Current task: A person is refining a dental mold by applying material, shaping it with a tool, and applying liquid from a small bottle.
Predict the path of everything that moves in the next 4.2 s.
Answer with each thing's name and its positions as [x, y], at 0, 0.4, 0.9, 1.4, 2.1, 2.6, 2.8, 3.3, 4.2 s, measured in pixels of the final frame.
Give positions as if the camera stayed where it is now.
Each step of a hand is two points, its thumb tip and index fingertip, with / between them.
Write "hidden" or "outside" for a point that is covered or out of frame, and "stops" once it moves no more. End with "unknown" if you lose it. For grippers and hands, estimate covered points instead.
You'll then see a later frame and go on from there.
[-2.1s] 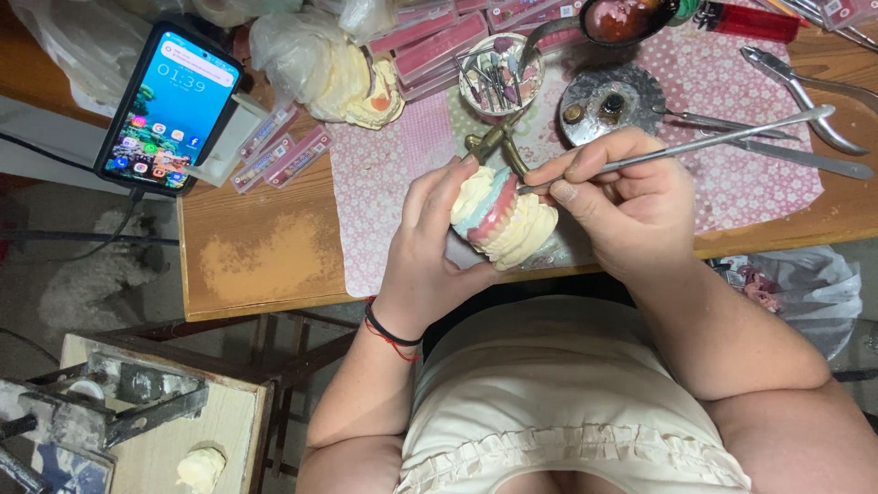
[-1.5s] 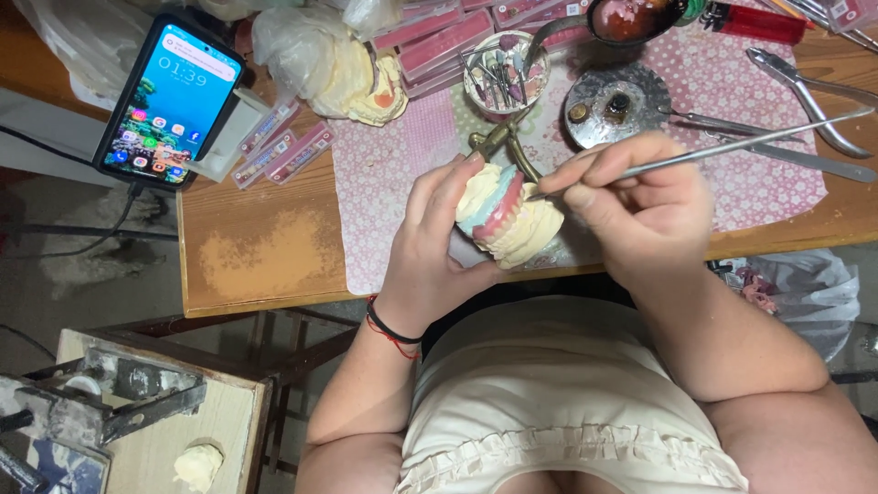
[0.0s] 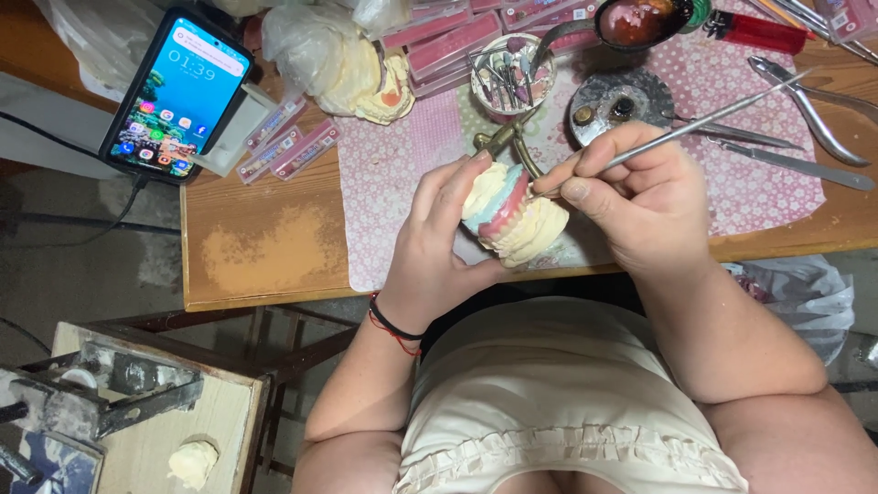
plaster dental mold with pink and blue wax on a brass articulator: [513, 213] [513, 212] [512, 213] [512, 213] [512, 212] [512, 212] [512, 212] [512, 212] [527, 201]
long thin metal wax carving tool: [672, 134] [681, 132] [688, 157] [692, 167] [691, 158] [687, 137] [689, 131] [691, 130] [703, 144]
left hand: [509, 256]/[487, 161] [517, 252]/[488, 161] [515, 252]/[486, 163] [509, 254]/[487, 161] [508, 256]/[486, 160] [506, 256]/[486, 161] [514, 251]/[487, 160] [515, 257]/[486, 158] [535, 267]/[498, 155]
right hand: [567, 184]/[586, 171] [564, 189]/[583, 179] [569, 192]/[593, 180] [566, 194]/[587, 188] [564, 189]/[584, 184] [564, 179]/[583, 170] [566, 180]/[583, 172] [574, 182]/[594, 168] [594, 175]/[621, 162]

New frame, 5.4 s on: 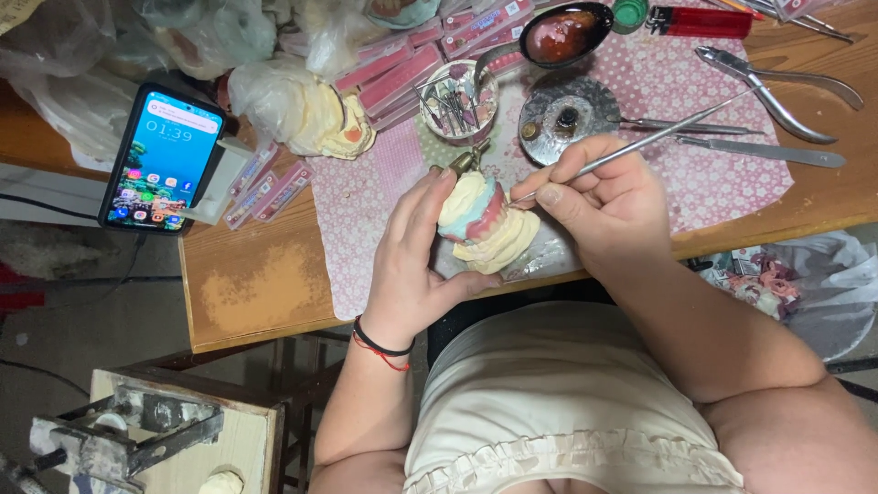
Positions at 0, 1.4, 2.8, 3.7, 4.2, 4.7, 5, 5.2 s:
long thin metal wax carving tool: [623, 151] [642, 155] [612, 152] [642, 151] [640, 150] [648, 157] stops

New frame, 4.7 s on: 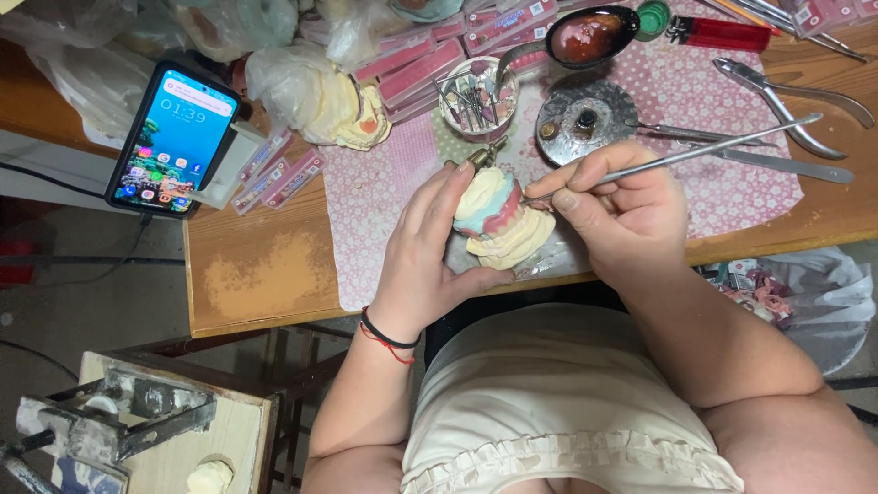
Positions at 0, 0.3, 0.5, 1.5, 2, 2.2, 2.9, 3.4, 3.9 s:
long thin metal wax carving tool: [671, 159] [672, 161] [672, 156] [669, 152] [677, 167] [677, 172] stops
right hand: [557, 195]/[581, 184] [557, 195]/[579, 187] [557, 194]/[579, 186] [558, 189]/[581, 177] [559, 205]/[584, 195] [554, 202]/[579, 194] [554, 209]/[577, 201] [552, 209]/[575, 203] [557, 205]/[583, 197]

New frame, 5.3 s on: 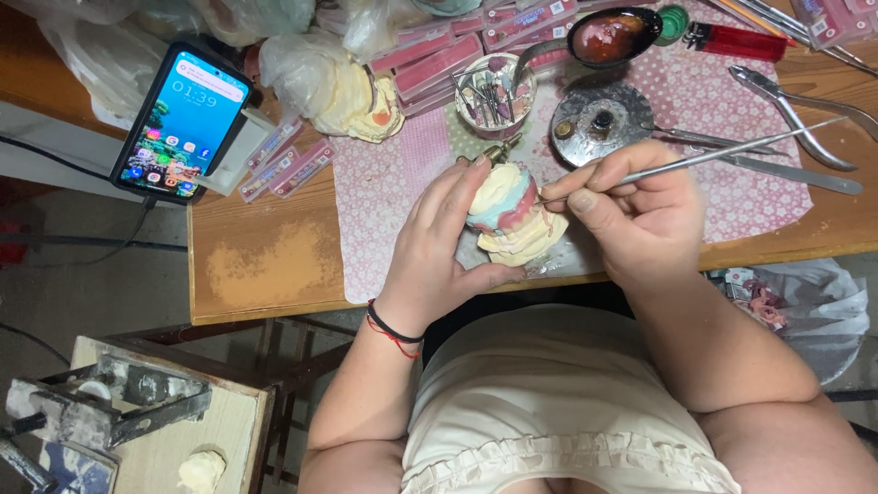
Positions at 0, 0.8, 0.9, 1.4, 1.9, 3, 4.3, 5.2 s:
long thin metal wax carving tool: [691, 161] [689, 145] [696, 144] [693, 142] outside outside [678, 227] [676, 239]
right hand: [575, 196]/[599, 182] [583, 195]/[602, 181] [591, 194]/[611, 177] [591, 192]/[610, 176] [712, 28]/[746, 19] outside [566, 214]/[589, 215] [564, 220]/[583, 222]

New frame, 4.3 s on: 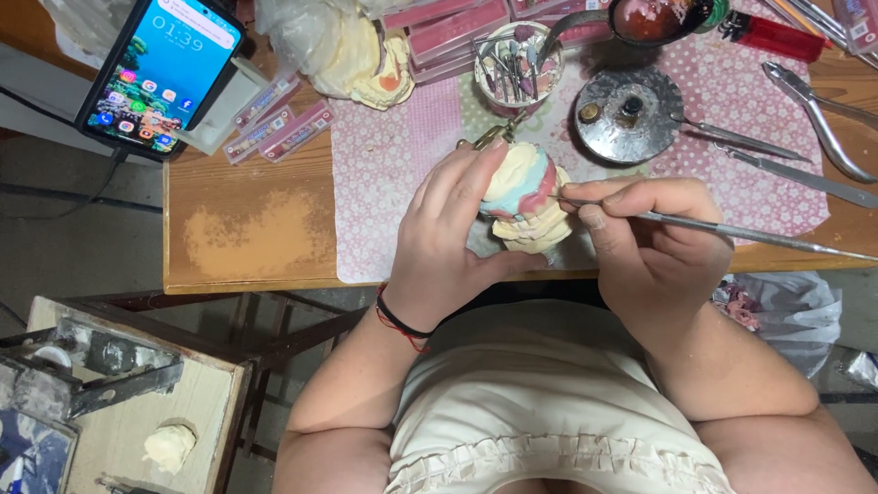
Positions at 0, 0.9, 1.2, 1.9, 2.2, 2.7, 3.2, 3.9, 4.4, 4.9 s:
long thin metal wax carving tool: [716, 229] [713, 243] [718, 248] [716, 258] [719, 250] [718, 255] [728, 221] [730, 180] [726, 167] [715, 171]
right hand: [592, 206]/[618, 209] [589, 212]/[611, 216] [598, 220]/[613, 222] [594, 220]/[610, 221] [588, 221]/[613, 224] [599, 219]/[605, 222] [600, 205]/[617, 206] [602, 191]/[631, 189] [601, 189]/[630, 181] [592, 194]/[621, 184]

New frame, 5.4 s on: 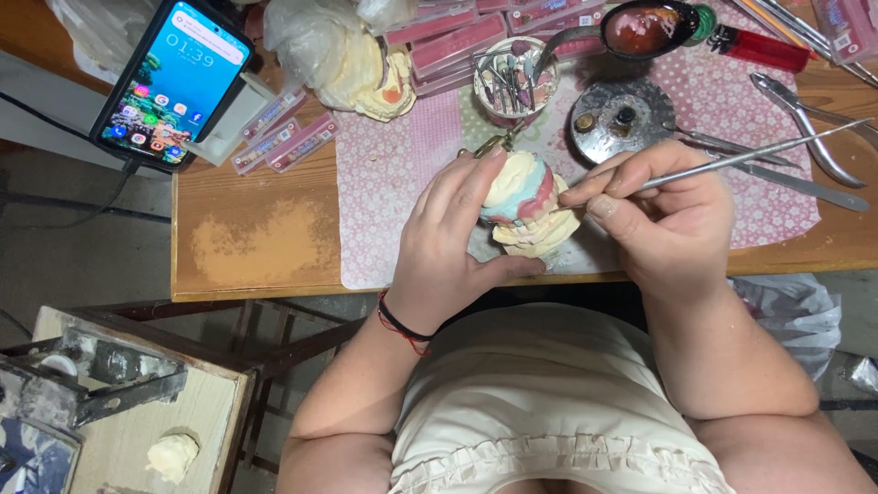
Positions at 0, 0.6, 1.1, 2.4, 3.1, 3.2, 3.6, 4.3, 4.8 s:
long thin metal wax carving tool: [716, 165] [717, 161] [724, 177] [720, 171] [709, 156] [712, 153] [716, 153] [818, 58] hidden
right hand: [592, 202]/[616, 192] [600, 192]/[626, 179] [592, 193]/[616, 190] [590, 197]/[616, 191] [594, 195]/[615, 183] [597, 191]/[619, 178] [596, 188]/[622, 176] [701, 81]/[750, 67] outside

